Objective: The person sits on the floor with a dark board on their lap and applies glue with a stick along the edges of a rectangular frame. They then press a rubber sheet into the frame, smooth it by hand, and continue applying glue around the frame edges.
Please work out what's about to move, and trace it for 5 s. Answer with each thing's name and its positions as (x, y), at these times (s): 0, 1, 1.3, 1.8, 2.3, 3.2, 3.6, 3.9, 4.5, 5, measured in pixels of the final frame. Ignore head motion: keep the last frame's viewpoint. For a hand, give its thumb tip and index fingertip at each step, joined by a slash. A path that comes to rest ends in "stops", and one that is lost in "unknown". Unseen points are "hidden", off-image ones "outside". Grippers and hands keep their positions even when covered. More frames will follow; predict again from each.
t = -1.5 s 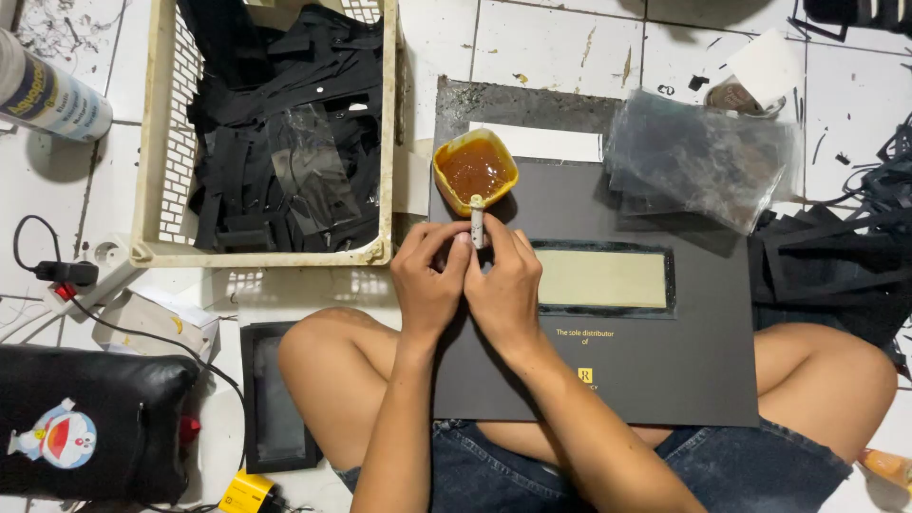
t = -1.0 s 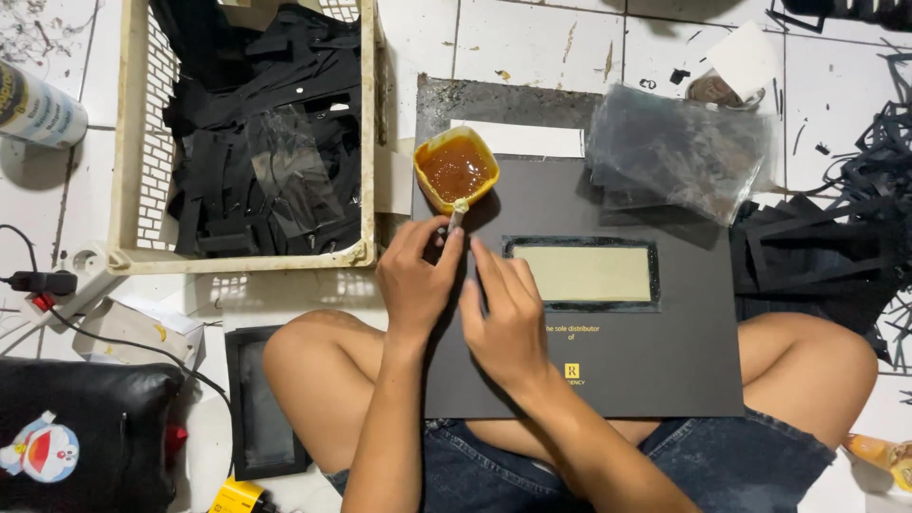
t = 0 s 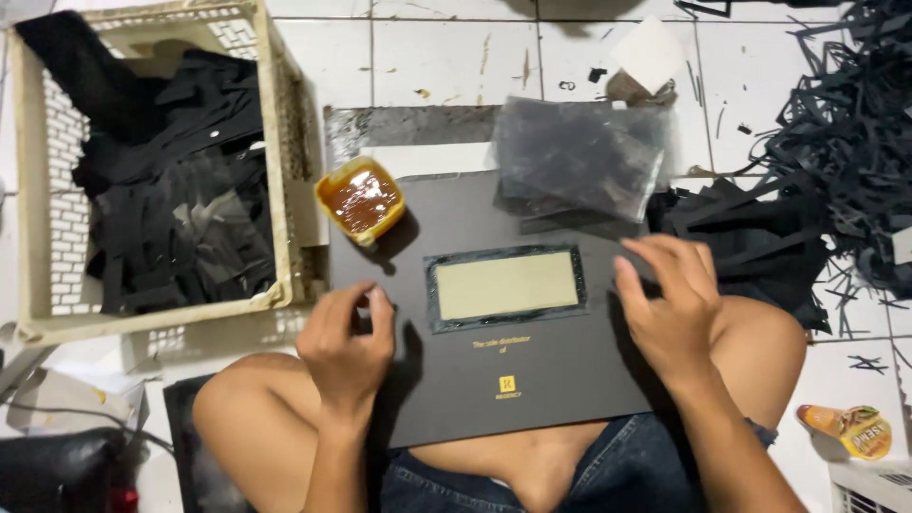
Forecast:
clear plastic sheet: hidden (589, 155) (691, 129) (655, 363) (588, 454) (536, 472) (492, 444) (499, 407) (512, 360) (503, 293)
left hand: (375, 295)/(371, 287) (491, 308)/(498, 304) (489, 322)/(493, 317) (555, 354)/(543, 294) (560, 427)/(564, 427) (524, 459)/(527, 455) (427, 415)/(438, 407) (394, 406)/(403, 399) (425, 396)/(427, 393) (426, 332)/(428, 331)
right hand: (623, 265)/(628, 244) (587, 178)/(577, 173) (777, 110)/(771, 106) (778, 305)/(769, 292) (667, 445)/(595, 385) (555, 453)/(544, 451) (564, 481)/(544, 439) (592, 399)/(580, 381) (612, 350)/(605, 318) (581, 286)/(596, 278)

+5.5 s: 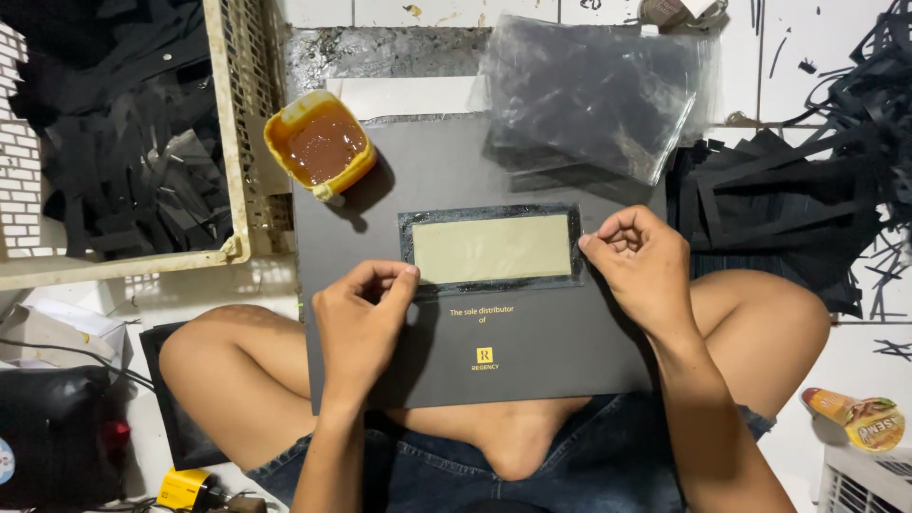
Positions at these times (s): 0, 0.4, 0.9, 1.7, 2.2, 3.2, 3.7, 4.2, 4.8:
left hand: (412, 275)/(413, 274) (411, 274)/(414, 273) (412, 274)/(415, 273) (413, 271)/(415, 269) (408, 271)/(408, 269) (406, 271)/(395, 281) (404, 271)/(403, 238) (401, 289)/(401, 234) (377, 272)/(401, 243)
right hand: (588, 243)/(603, 237) (589, 244)/(602, 241) (587, 244)/(601, 242) (577, 246)/(572, 228) (572, 251)/(568, 230) (571, 253)/(567, 231) (571, 253)/(568, 232) (594, 256)/(585, 224) (426, 285)/(406, 269)

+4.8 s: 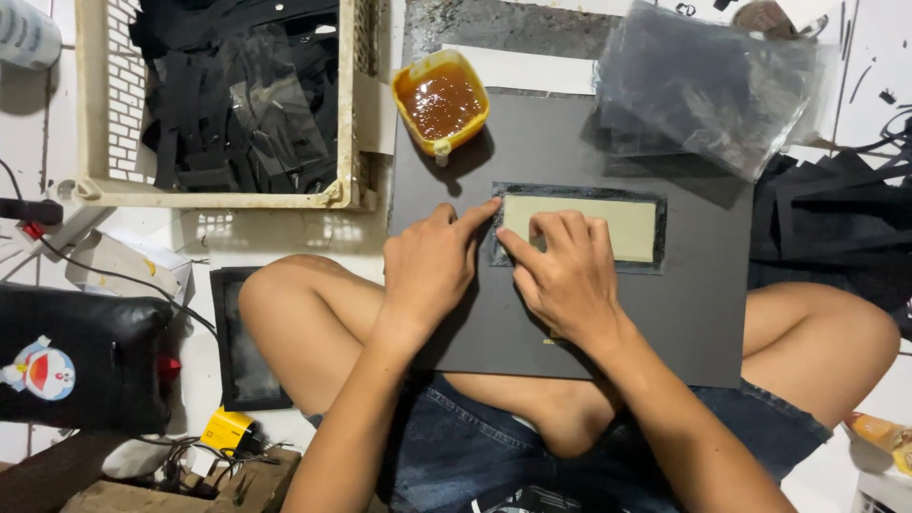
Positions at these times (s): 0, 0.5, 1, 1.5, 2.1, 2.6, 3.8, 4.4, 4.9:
left hand: (469, 234)/(494, 210) (472, 234)/(493, 207) (487, 242)/(490, 204) (495, 253)/(494, 204) (500, 254)/(499, 205) (499, 251)/(499, 196) (499, 233)/(496, 203) (504, 229)/(498, 205) (510, 224)/(503, 184)
right hand: (519, 252)/(502, 234) (514, 253)/(495, 231) (525, 281)/(502, 246) (550, 286)/(527, 256) (660, 299)/(639, 272) (707, 285)/(729, 243) (503, 283)/(507, 246) (581, 278)/(587, 258) (532, 263)/(542, 211)

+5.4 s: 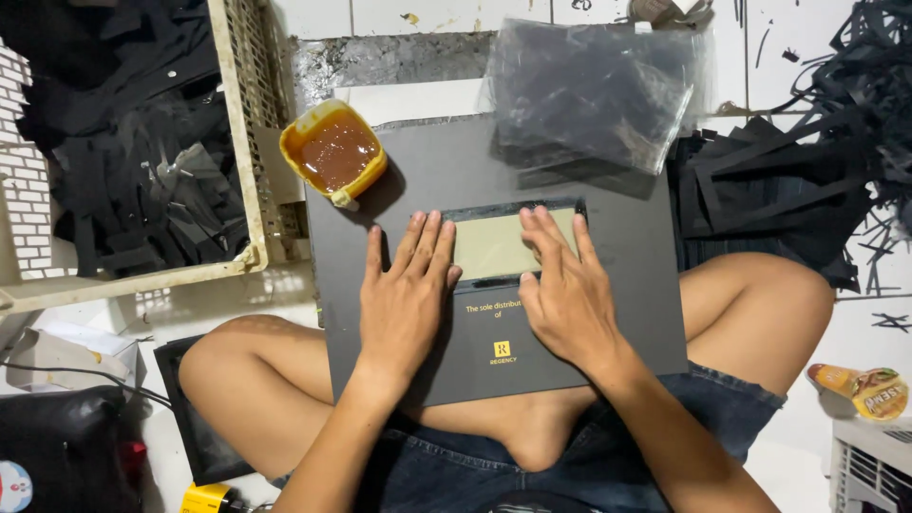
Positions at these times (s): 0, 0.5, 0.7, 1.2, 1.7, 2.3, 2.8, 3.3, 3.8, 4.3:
left hand: (459, 267)/(451, 222) (465, 268)/(467, 218) (545, 255)/(556, 208) (554, 249)/(560, 201) (549, 245)/(562, 201) (551, 249)/(560, 202) (549, 250)/(549, 198) (550, 250)/(550, 197) (544, 241)/(545, 186) (470, 261)/(462, 219)
right hand: (525, 273)/(524, 232) (610, 239)/(606, 216) (585, 237)/(581, 198) (586, 236)/(570, 199) (590, 256)/(573, 230) (598, 296)/(582, 270) (563, 252)/(559, 230) (573, 239)/(569, 232) (583, 233)/(581, 233) (483, 270)/(470, 255)

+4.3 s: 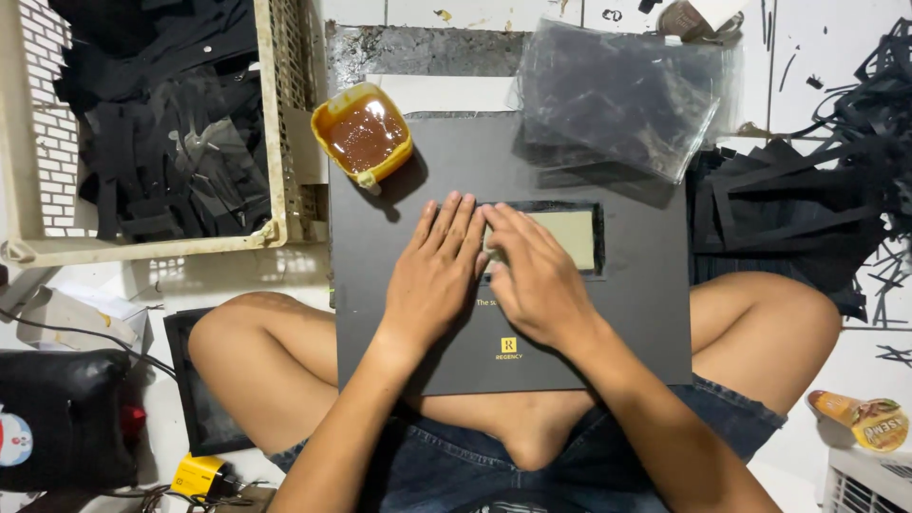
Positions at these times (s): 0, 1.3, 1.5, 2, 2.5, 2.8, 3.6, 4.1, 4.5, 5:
left hand: (487, 251)/(483, 209) (464, 249)/(464, 195) (462, 259)/(460, 206) (460, 265)/(459, 206) (459, 266)/(459, 207) (458, 266)/(458, 207) (524, 254)/(536, 216) (571, 223)/(586, 197) (569, 218)/(583, 193) (522, 231)/(544, 198)
right hand: (500, 260)/(489, 245) (554, 244)/(559, 221) (478, 262)/(493, 204) (494, 268)/(518, 190) (554, 264)/(613, 182) (576, 265)/(641, 184) (627, 255)/(615, 231) (609, 260)/(586, 234) (610, 297)/(590, 267) (596, 304)/(580, 275)

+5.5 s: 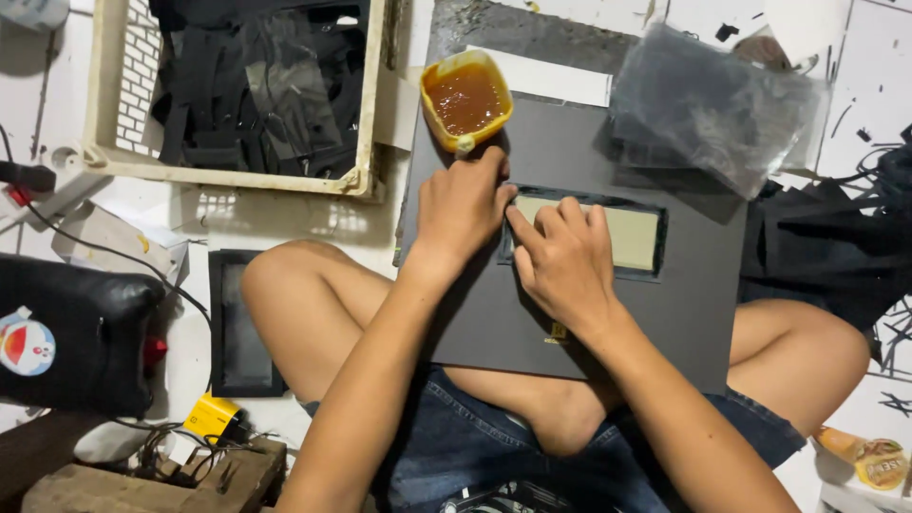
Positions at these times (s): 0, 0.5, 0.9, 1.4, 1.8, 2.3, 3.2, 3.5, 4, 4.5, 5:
clear plastic sheet: (584, 234) (582, 232) (594, 230) (592, 231) (596, 230) (681, 249) (584, 331) (579, 333) (572, 306) stops
black rectangular frame: (584, 234) (584, 234) (593, 230) (593, 231) (597, 230) (669, 246) (576, 328) (571, 331) (568, 304) stops
left hand: (508, 193)/(496, 177) (507, 189)/(497, 176) (512, 185)/(518, 177) (513, 179)/(505, 177) (523, 193)/(515, 188) (631, 266)/(635, 259) (488, 309)/(513, 273) (504, 318)/(522, 279) (508, 323)/(509, 280) stops
right hand: (523, 236)/(507, 213) (520, 286)/(500, 256) (579, 330)/(554, 315) (646, 358)/(631, 342) (640, 354)/(629, 339) (656, 346)/(643, 336) (676, 343)/(694, 307) (656, 358)/(671, 311) (589, 366)/(592, 324) (595, 364)/(581, 336) (671, 352)/(673, 331)

